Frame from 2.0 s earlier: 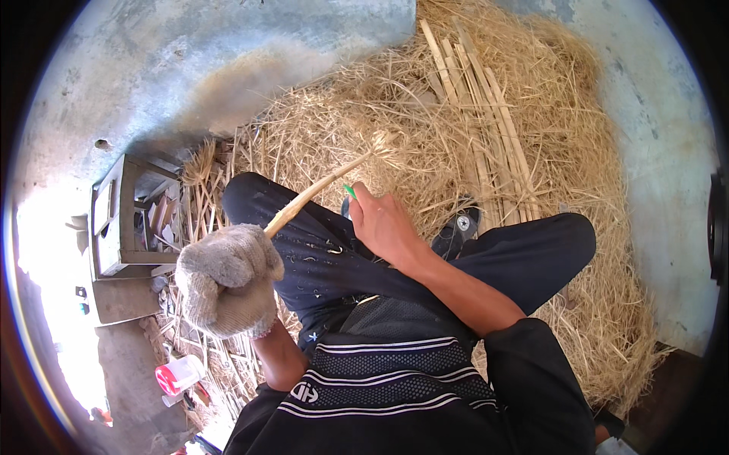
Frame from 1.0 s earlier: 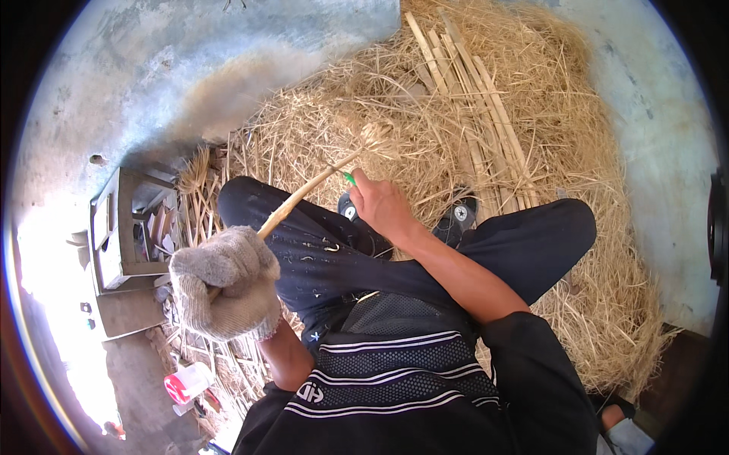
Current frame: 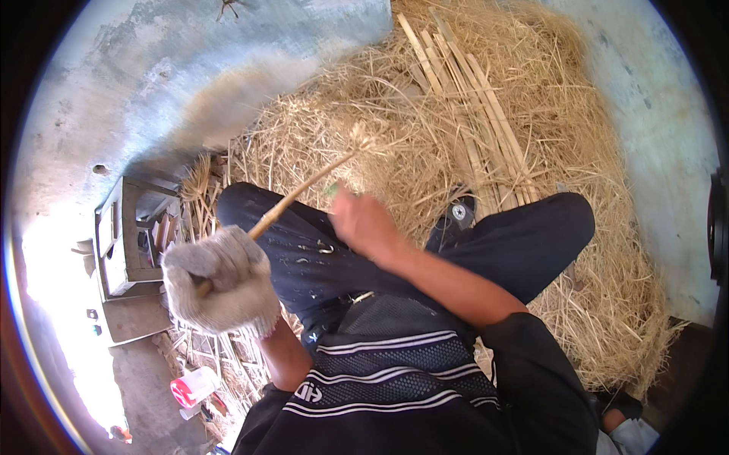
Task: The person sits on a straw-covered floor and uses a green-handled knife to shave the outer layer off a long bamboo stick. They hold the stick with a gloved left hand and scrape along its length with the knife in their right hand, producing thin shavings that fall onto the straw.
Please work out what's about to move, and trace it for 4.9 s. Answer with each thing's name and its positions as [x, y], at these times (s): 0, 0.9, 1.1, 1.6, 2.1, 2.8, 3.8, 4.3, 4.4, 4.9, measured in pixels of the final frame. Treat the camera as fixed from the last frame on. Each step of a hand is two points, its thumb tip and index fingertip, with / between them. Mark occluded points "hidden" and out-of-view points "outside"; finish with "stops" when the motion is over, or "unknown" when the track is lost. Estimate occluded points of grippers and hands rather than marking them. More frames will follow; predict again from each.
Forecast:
long bamboo stick: [295, 193] [284, 190] [292, 192] [302, 190] [299, 192] [285, 194] [323, 190] [314, 185] [314, 181] [304, 181]
green-handled knife: [333, 189] [369, 169] [335, 179] [332, 180] [327, 193] [332, 187] [377, 157] [377, 163] [378, 161] [345, 220]
left hand: [167, 271]/[207, 277] [156, 259]/[194, 264] [160, 273]/[201, 271] [169, 268]/[208, 268] [168, 273]/[210, 269] [172, 275]/[212, 274] [214, 279]/[250, 285] [223, 284]/[252, 285] [220, 281]/[250, 283] [278, 331]/[294, 319]
right hand: [338, 207]/[340, 196] [368, 182]/[375, 175] [334, 191]/[339, 183] [344, 187]/[346, 179] [335, 200]/[339, 194] [337, 192]/[332, 183] [376, 165]/[377, 165] [380, 172]/[386, 169] [377, 166]/[382, 165] [346, 232]/[355, 228]

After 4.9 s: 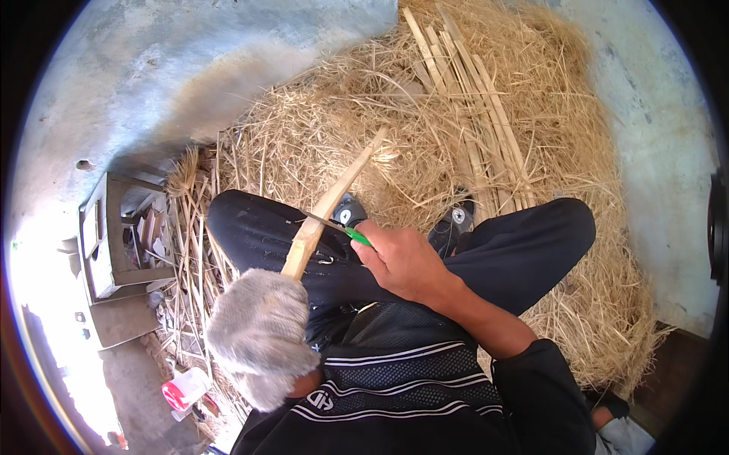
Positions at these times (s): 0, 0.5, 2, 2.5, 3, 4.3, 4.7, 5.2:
long bamboo stick: [326, 206] [313, 204] [291, 195] [273, 218] [291, 205] stops
green-handled knife: [354, 234] [357, 208] [355, 160] [331, 189] [371, 152] [332, 205] [354, 176] [351, 178]
left hand: [311, 380]/[322, 361] [313, 384]/[320, 371] [212, 304]/[218, 307] [194, 303]/[214, 304] [235, 314]/[247, 316] [215, 316]/[234, 313] [220, 319]/[239, 318] [209, 315]/[230, 315]
right hand: [356, 248]/[365, 241] [357, 216]/[365, 212] [361, 170]/[367, 162] [333, 198]/[339, 187] [377, 161]/[382, 157] [334, 215]/[339, 203] [356, 184]/[365, 181] [351, 185]/[358, 184]

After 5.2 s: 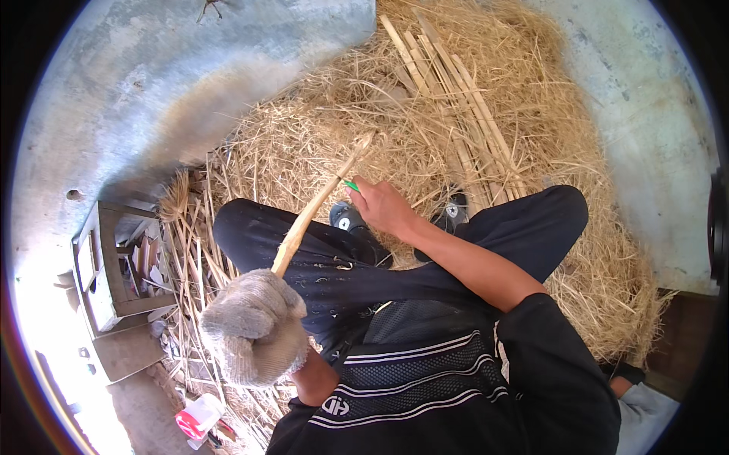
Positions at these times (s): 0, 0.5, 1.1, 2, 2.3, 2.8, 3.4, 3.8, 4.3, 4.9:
long bamboo stick: [312, 206] [317, 204] [322, 205] [315, 206] [288, 214] [299, 212] [309, 212] [292, 218] [324, 225] [327, 226]
green-handled knife: [351, 185] [372, 166] [369, 170] [358, 160] [352, 160] [345, 167] [340, 218] [302, 255] [342, 175] [337, 180]
left hand: [242, 328]/[262, 326] [247, 323]/[268, 321] [243, 325]/[265, 326] [222, 308]/[252, 313] [195, 301]/[224, 296] [195, 309]/[231, 308] [218, 319]/[254, 312] [205, 315]/[233, 310] [326, 355]/[330, 336] [342, 355]/[343, 340]
right hand: [352, 192]/[358, 191] [372, 171]/[382, 171] [368, 175]/[376, 174] [359, 166]/[365, 161] [348, 167]/[348, 173] [355, 174]/[359, 172] [339, 226]/[342, 221] [306, 270]/[307, 252] [330, 195]/[342, 187] [333, 198]/[336, 193]

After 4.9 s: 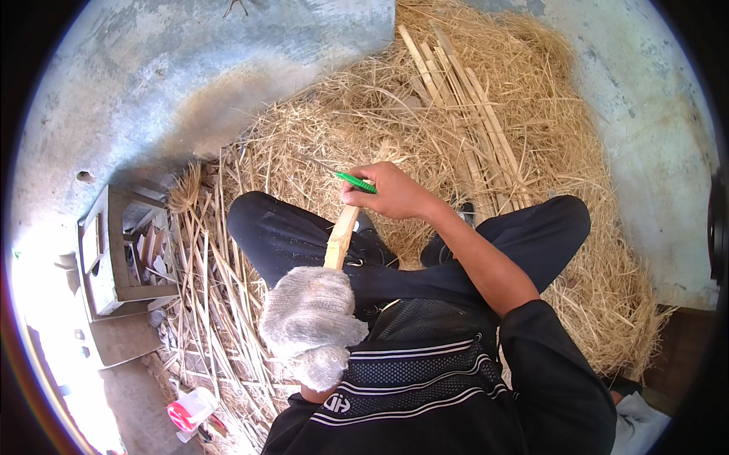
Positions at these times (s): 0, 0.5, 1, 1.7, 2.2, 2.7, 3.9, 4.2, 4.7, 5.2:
long bamboo stick: [347, 216] [369, 205] [350, 196] [339, 198] [344, 197] [340, 195] [325, 187] [336, 181] [350, 182] [371, 170]
green-handled knife: [352, 180] [413, 115] [366, 227] [345, 225] [381, 190] [351, 197] [413, 165] [414, 180] [404, 209] [404, 209]
wooden-handled machete: hidden hidden hidden hidden hidden hidden hidden hidden [583, 254] [556, 265]
left hand: [355, 338]/[355, 327] [365, 334]/[360, 326] [293, 304]/[312, 310] [259, 294]/[293, 300] [275, 289]/[306, 298] [246, 295]/[275, 301] [138, 273]/[208, 273] [150, 228]/[214, 230] [162, 229]/[218, 242] [181, 233]/[247, 260]
right hand: [347, 197]/[350, 192] [409, 125]/[412, 124] [366, 236]/[373, 228] [347, 226]/[357, 216] [378, 194]/[386, 192] [356, 210]/[361, 202] [406, 172]/[412, 179] [412, 186]/[416, 189] [489, 183]/[488, 172] [553, 277]/[557, 273]

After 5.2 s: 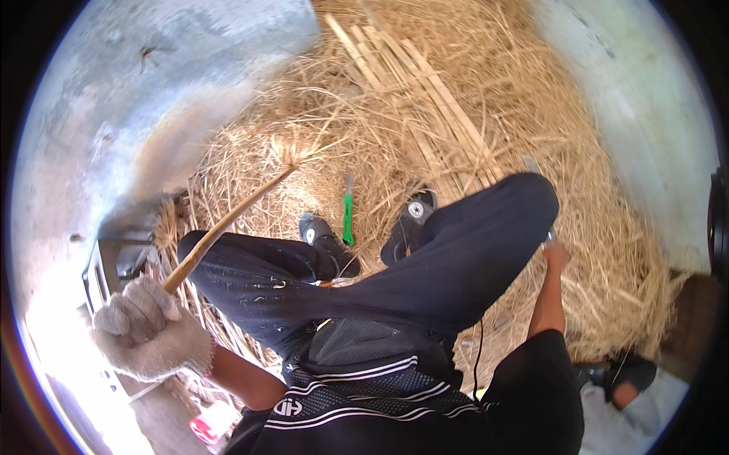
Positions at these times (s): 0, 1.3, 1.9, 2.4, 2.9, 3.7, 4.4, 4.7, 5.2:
long bamboo stick: [222, 225] hidden hidden [59, 201] hidden [143, 100] [160, 89] [159, 78] [194, 48]
wooden-handled machete: [550, 235] [576, 222] [631, 105] [439, 60] [297, 72] [327, 123] [354, 138] [361, 110] [329, 118]
right hand: [549, 250]/[553, 244] [579, 239]/[574, 242] [601, 100]/[598, 93] [465, 148]/[461, 155] [345, 203]/[350, 189] [336, 151]/[357, 154] [366, 159]/[382, 165] [376, 138]/[382, 159] [336, 138]/[347, 152]

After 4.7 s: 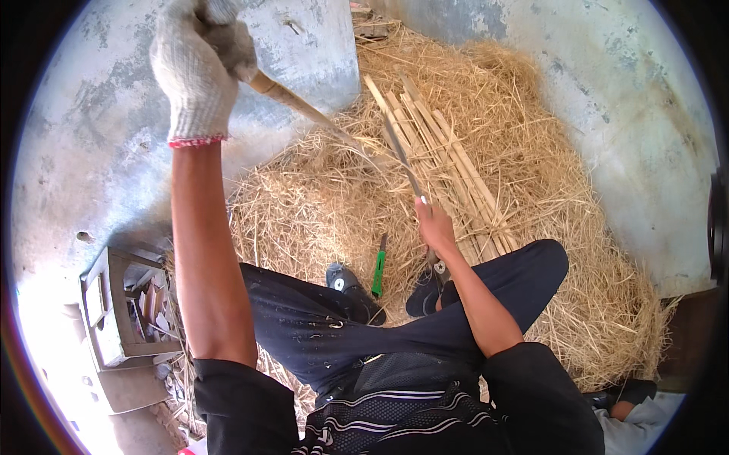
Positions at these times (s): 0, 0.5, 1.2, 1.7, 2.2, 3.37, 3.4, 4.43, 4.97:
long bamboo stick: [302, 108] [332, 93] [315, 99] [322, 97] [346, 97] [380, 91] [380, 87] [344, 97] [348, 84]
wooden-handled machete: [410, 174] [386, 178] [381, 171] [367, 160] [378, 169] [400, 174] [400, 167] [387, 125] [396, 186]
left hand: outside/[216, 17] outside outside/[228, 1] outside/[223, 7] outside outside outside outside outside
right hand: [418, 199]/[419, 219] [388, 196]/[393, 210] [396, 195]/[398, 213] [372, 183]/[378, 201] [382, 194]/[386, 206] [406, 184]/[404, 208] [406, 183]/[405, 207] [389, 171]/[391, 188] [405, 196]/[405, 219]

